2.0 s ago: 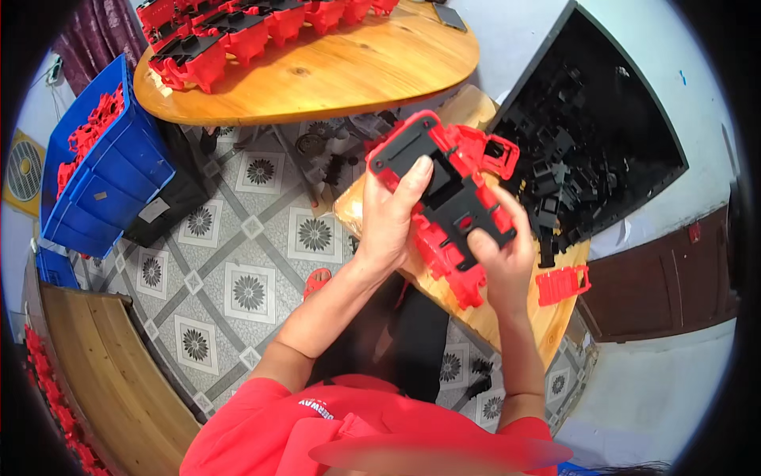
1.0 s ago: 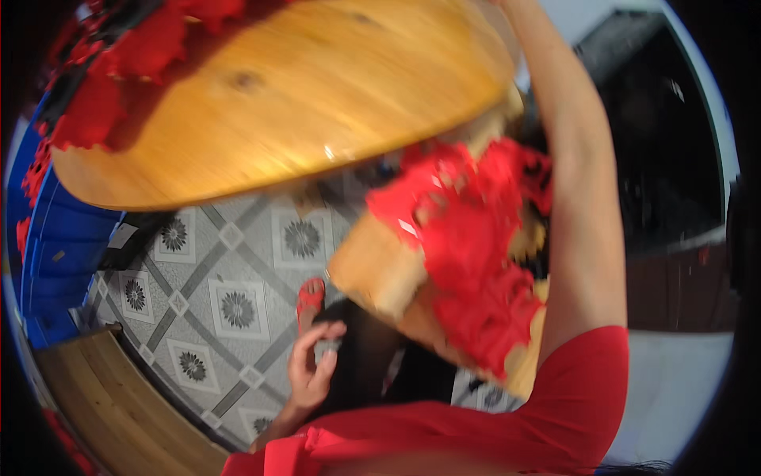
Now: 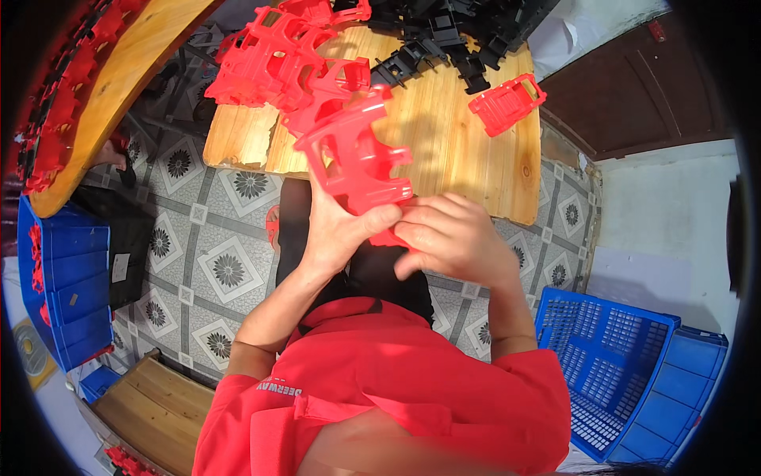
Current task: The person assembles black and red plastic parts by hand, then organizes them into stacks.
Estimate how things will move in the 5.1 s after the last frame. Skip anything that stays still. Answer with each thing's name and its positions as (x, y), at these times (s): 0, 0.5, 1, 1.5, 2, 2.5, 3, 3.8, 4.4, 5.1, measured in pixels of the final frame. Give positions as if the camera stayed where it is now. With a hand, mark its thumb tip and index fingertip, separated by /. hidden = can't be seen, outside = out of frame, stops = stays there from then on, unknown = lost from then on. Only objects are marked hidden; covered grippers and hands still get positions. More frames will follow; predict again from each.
red plastic car body shell: (357, 164) (323, 190) (309, 201) (319, 205) (281, 217) (203, 100) outside hidden hidden hidden
black plastic chassis plate: (402, 64) (421, 80) (422, 137) (368, 181) (326, 187) (232, 86) outside hidden hidden hidden
red plastic car body shell: hidden (328, 93) (328, 93) (328, 93) (328, 93) (328, 93) (328, 93) (389, 116) (348, 147) (320, 158)
black plastic chassis plate: hidden hidden hidden hidden hidden hidden hidden hidden (426, 26) (417, 109)
left hand: (392, 206)/(357, 142) (278, 219)/(308, 156) (275, 225)/(287, 163) (306, 207)/(295, 148) (314, 218)/(279, 146) (215, 116)/(164, 109) (235, 198)/(206, 183) (323, 122)/(283, 83) (307, 158)/(319, 113) (300, 171)/(285, 123)
right hand: (400, 253)/(404, 227) (440, 75)/(451, 47) (440, 142)/(448, 123) (387, 226)/(374, 202) (344, 241)/(328, 200) (281, 142)/(292, 53) outside (382, 172)/(392, 155) outside (463, 110)/(461, 108)

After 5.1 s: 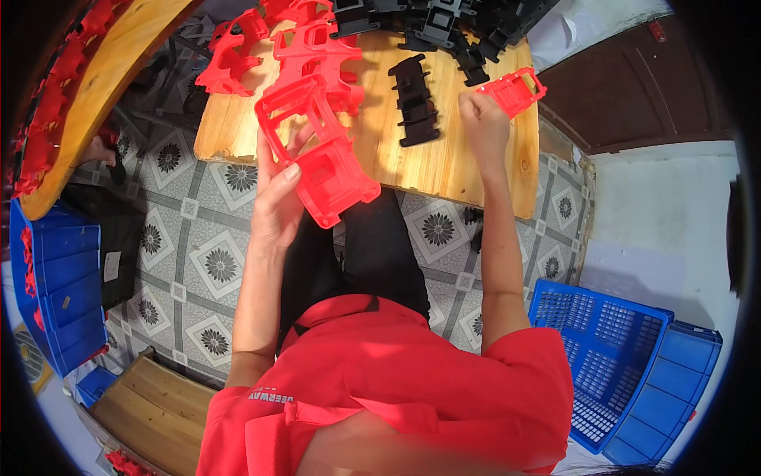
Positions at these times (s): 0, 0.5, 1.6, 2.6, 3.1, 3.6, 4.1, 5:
red plastic car body shell: (315, 152) (317, 154) (283, 168) hidden hidden hidden hidden hidden
black plastic chassis plate: (414, 101) (420, 122) (321, 154) hidden hidden hidden hidden hidden
red plastic car body shell: (333, 86) (333, 86) (333, 86) (333, 86) (400, 85) (375, 143) (344, 155) (297, 178)
black plastic chassis plate: hidden hidden hidden hidden hidden hidden (413, 29) (344, 155)
red plastic car body shell: (314, 45) (314, 45) (314, 45) (314, 45) (327, 59) (303, 75) stops
left hand: (296, 166)/(278, 116) (300, 171)/(260, 124) (308, 150)/(255, 109) unknown
right hand: (461, 103)/(458, 101) (436, 117)/(433, 107) (313, 158)/(326, 88) outside (432, 120)/(429, 106) (418, 186)/(413, 169) (414, 16)/(419, 6) (383, 195)/(353, 173)

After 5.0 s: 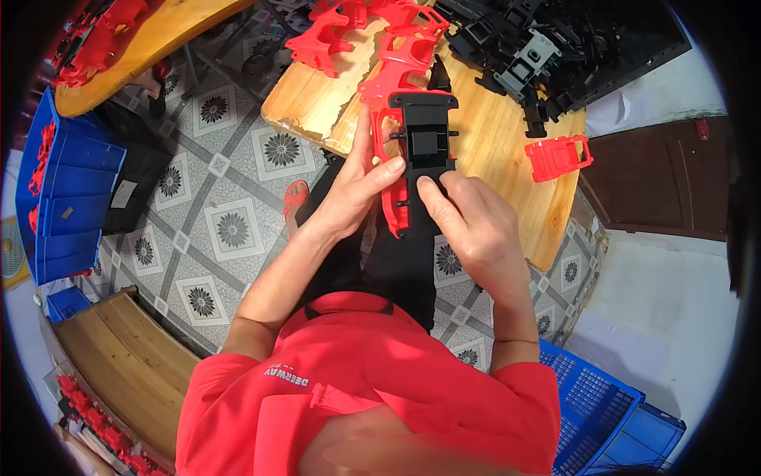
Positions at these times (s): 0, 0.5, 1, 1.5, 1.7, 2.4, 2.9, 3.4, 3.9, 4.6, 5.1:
red plastic car body shell: (390, 167) (380, 102) outside outside outside outside hidden hidden hidden hidden hidden
black plastic chassis plate: (426, 161) (382, 101) outside outside outside outside hidden hidden hidden hidden hidden
red plastic car body shell: (400, 68) (400, 68) (400, 68) (400, 68) (400, 68) (400, 68) (400, 68) (400, 68) (419, 55) (348, 100) (337, 129)
black plastic chassis plate: (439, 76) (439, 76) (439, 76) (439, 76) (439, 76) (439, 76) (439, 76) (454, 149) (477, 118) (439, 121) (468, 113)
left hand: (402, 160)/(364, 105) (388, 99)/(338, 56) outside outside outside outside outside (444, 186)/(462, 130) (434, 98)/(451, 67) (307, 85)/(353, 85) (297, 110)/(340, 102)
right hand: (447, 208)/(431, 179) (452, 98)/(438, 59) (294, 9)/outside outside outside outside (469, 22)/(476, 15) (466, 178)/(475, 164) (511, 126)/(507, 123) (447, 142)/(460, 122) (473, 126)/(478, 114)

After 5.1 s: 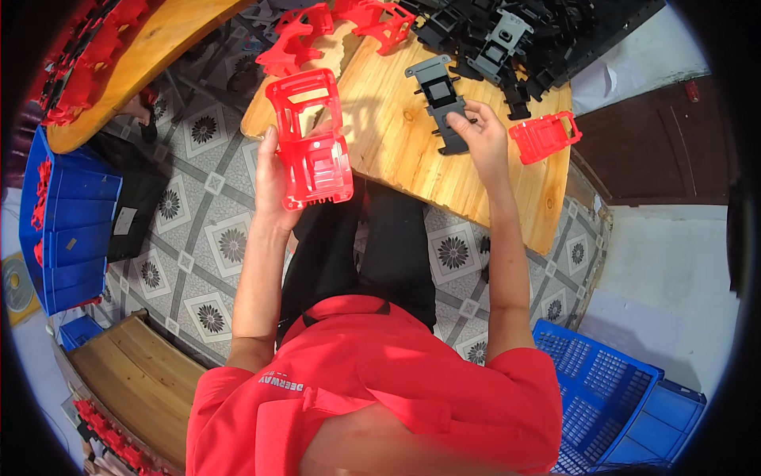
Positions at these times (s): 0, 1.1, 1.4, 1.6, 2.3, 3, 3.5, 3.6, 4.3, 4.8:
red plastic car body shell: (310, 138) (352, 153) (345, 156) (333, 132) outside hidden hidden hidden hidden hidden
black plastic chassis plate: (441, 104) (380, 147) (370, 148) (352, 142) hidden hidden hidden hidden hidden hidden
red plastic car body shell: (295, 39) (295, 39) (295, 39) (295, 39) (305, 40) (311, 119) (334, 142) (335, 143) (336, 147) (329, 154)
black plastic chassis plate: hidden hidden hidden hidden hidden (436, 36) (449, 106) (443, 101) (369, 137) (359, 146)
left hand: (266, 126)/(309, 112) (358, 140)/(337, 100) (369, 156)/(319, 101) (337, 136)/(261, 87) outside/(148, 4) (287, 120)/(290, 97) (314, 150)/(294, 113) (318, 154)/(294, 114) (337, 154)/(294, 116) (346, 156)/(298, 110)
right hand: (447, 116)/(452, 104) (390, 184)/(383, 160) (394, 119)/(409, 86) (387, 119)/(385, 77) (303, 68)/(323, 43) (439, 51)/(449, 26) (475, 96)/(469, 77) (459, 103)/(450, 80) (384, 168)/(403, 154) (369, 153)/(389, 127)

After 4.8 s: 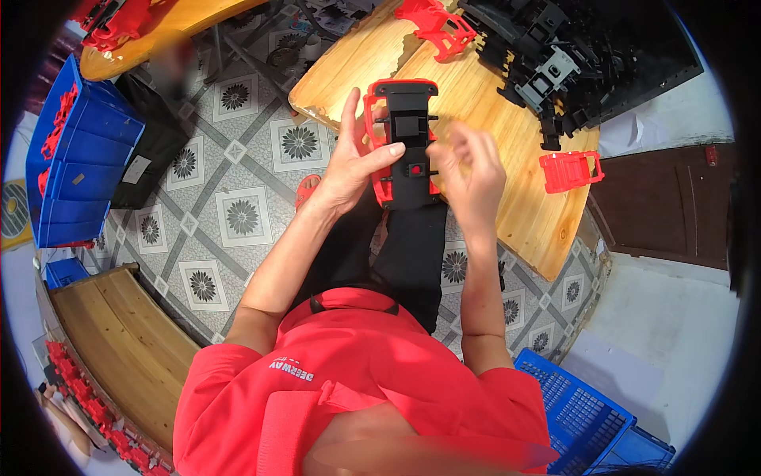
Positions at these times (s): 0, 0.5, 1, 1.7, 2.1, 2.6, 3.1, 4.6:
red plastic car body shell: (380, 143) (202, 12) outside hidden hidden hidden hidden hidden
black plastic chassis plate: (410, 143) outside outside hidden hidden hidden hidden hidden
red plastic car body shell: (438, 26) (438, 26) (438, 26) (408, 132) (412, 131) (402, 144) (415, 131) (434, 43)
black plastic chassis plate: hidden hidden hidden (559, 75) (490, 108) (428, 130) (420, 129) (446, 29)
red plastic car body shell: (571, 171) (571, 171) (571, 171) (571, 171) (571, 171) (571, 171) (571, 171) (382, 187)
left hand: (400, 149)/(355, 94) (166, 2)/outside outside (421, 112)/(424, 103) (394, 105)/(383, 88) (406, 125)/(384, 87) (408, 108)/(399, 84) (374, 169)/(386, 156)
right hand: (421, 151)/(443, 131) (458, 139)/(451, 115) (443, 77)/(471, 55) (555, 79)/(551, 60) (500, 125)/(510, 121) (427, 158)/(448, 153) (429, 159)/(444, 122) (549, 169)/(545, 163)

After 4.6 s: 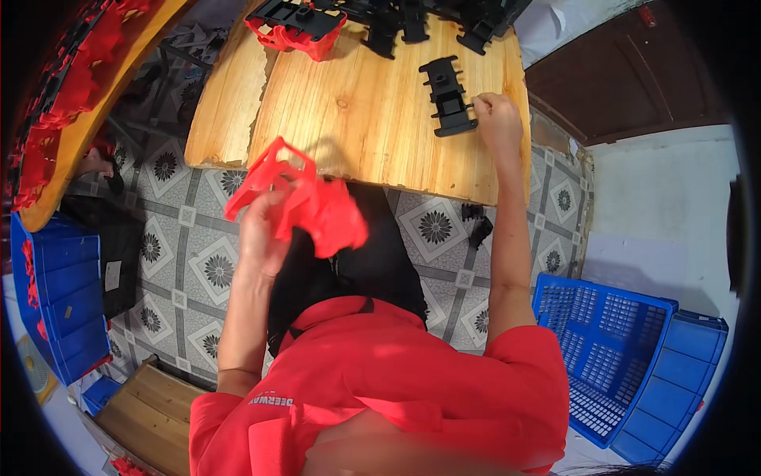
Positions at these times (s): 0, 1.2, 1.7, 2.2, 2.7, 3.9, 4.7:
red plastic car body shell: (300, 200) (331, 161) (322, 160) (262, 63) (295, 57) stops
black plastic chassis plate: (448, 96) (346, 148) (312, 165) (265, 50) (282, 43) hidden hidden
nested stack of red car shells: hidden hidden hidden hidden (520, 151) (434, 185) (597, 226)
left hand: (278, 189)/(289, 168) (288, 163)/(278, 127) (285, 154)/(284, 133) (236, 48)/(236, 68) (260, 112)/(228, 104) (403, 207)/(385, 219) (565, 252)/(562, 216)
right hand: (473, 99)/(468, 95) (360, 179)/(382, 165) (353, 171)/(377, 119) (395, 169)/(400, 149) (505, 246)/(500, 243) (445, 166)/(451, 151) (620, 254)/(629, 252)

